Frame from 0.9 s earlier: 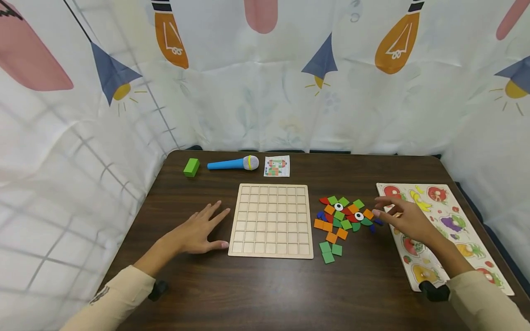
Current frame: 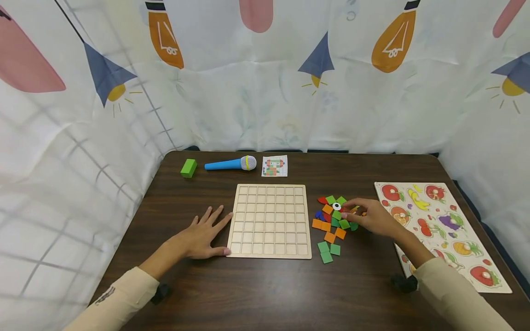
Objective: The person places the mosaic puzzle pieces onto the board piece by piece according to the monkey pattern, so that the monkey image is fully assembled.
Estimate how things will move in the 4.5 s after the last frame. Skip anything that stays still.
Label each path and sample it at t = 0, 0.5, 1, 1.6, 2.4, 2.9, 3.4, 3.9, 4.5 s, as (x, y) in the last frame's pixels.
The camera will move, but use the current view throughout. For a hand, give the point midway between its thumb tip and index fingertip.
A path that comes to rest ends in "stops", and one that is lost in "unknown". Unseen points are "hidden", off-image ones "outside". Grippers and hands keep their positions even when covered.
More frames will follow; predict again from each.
blue semicircle mosaic piece: (318, 214) (318, 214) (318, 215) (317, 212) (317, 211) (318, 210) (317, 209) (316, 207) (315, 204)
right hand: (337, 213) (314, 215) (310, 216) (308, 214) (309, 214) (311, 211) (309, 210) (308, 209) (306, 207)

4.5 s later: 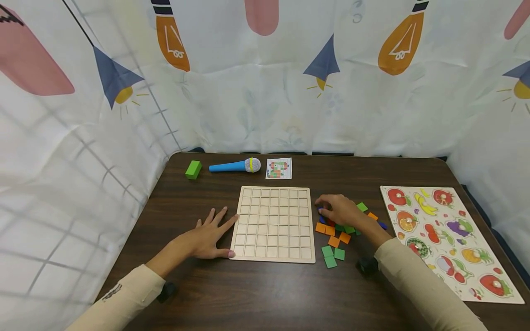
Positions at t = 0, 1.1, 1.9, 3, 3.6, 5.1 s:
blue semicircle mosaic piece: (319, 207) (313, 211) (302, 209) stops
right hand: (310, 210) (304, 214) (292, 212) (299, 213) (296, 213) (321, 199)

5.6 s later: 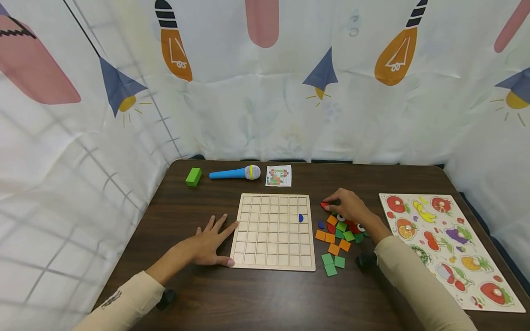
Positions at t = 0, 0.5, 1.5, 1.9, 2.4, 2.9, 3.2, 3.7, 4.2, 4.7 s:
red quarter-circle mosaic piece: (325, 205) (326, 206) (320, 207) (314, 209) (308, 210) (303, 207) (298, 206) (293, 207) stops
right hand: (318, 206) (316, 208) (307, 212) (302, 215) (299, 213) (293, 211) (289, 208) (283, 210) (285, 211) (287, 212)

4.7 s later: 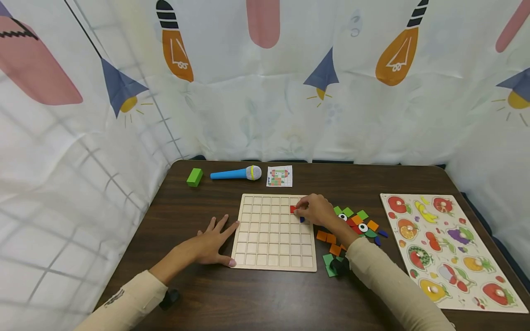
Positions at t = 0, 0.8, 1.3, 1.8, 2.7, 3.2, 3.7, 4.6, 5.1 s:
orange square mosaic piece: (321, 235) (321, 235) (321, 235) (321, 235) (321, 232) (317, 226) (308, 220) (296, 216) (295, 216)
right hand: (288, 212) (296, 211) (309, 235) (313, 237) (310, 234) (305, 232) (299, 224) (286, 220) (285, 220)

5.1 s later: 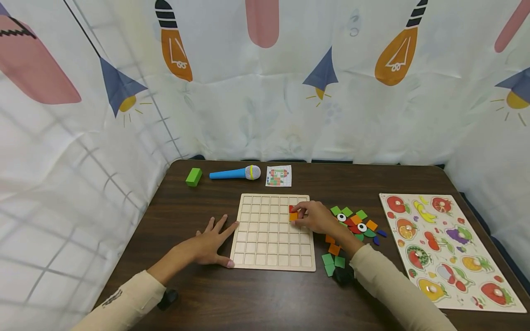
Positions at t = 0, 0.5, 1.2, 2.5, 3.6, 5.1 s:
red quarter-circle mosaic piece: hidden hidden hidden (329, 228) (329, 228) (314, 224)
right hand: (284, 220) (287, 221) (284, 221) (320, 231) (320, 233) (303, 228)

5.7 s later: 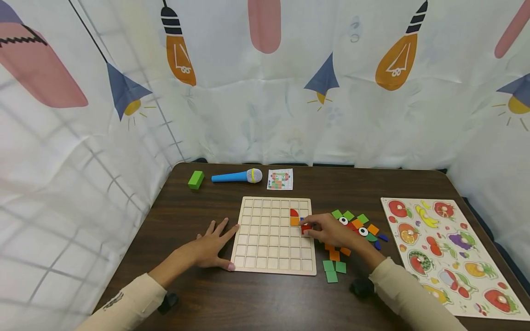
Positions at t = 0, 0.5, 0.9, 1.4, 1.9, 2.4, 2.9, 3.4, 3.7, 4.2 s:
red quarter-circle mosaic piece: (305, 228) (299, 226) (295, 229) stops
right hand: (294, 233) (289, 232) (286, 232) (288, 233) (288, 233) (288, 233) (309, 224) (325, 235) (328, 257) (332, 274)

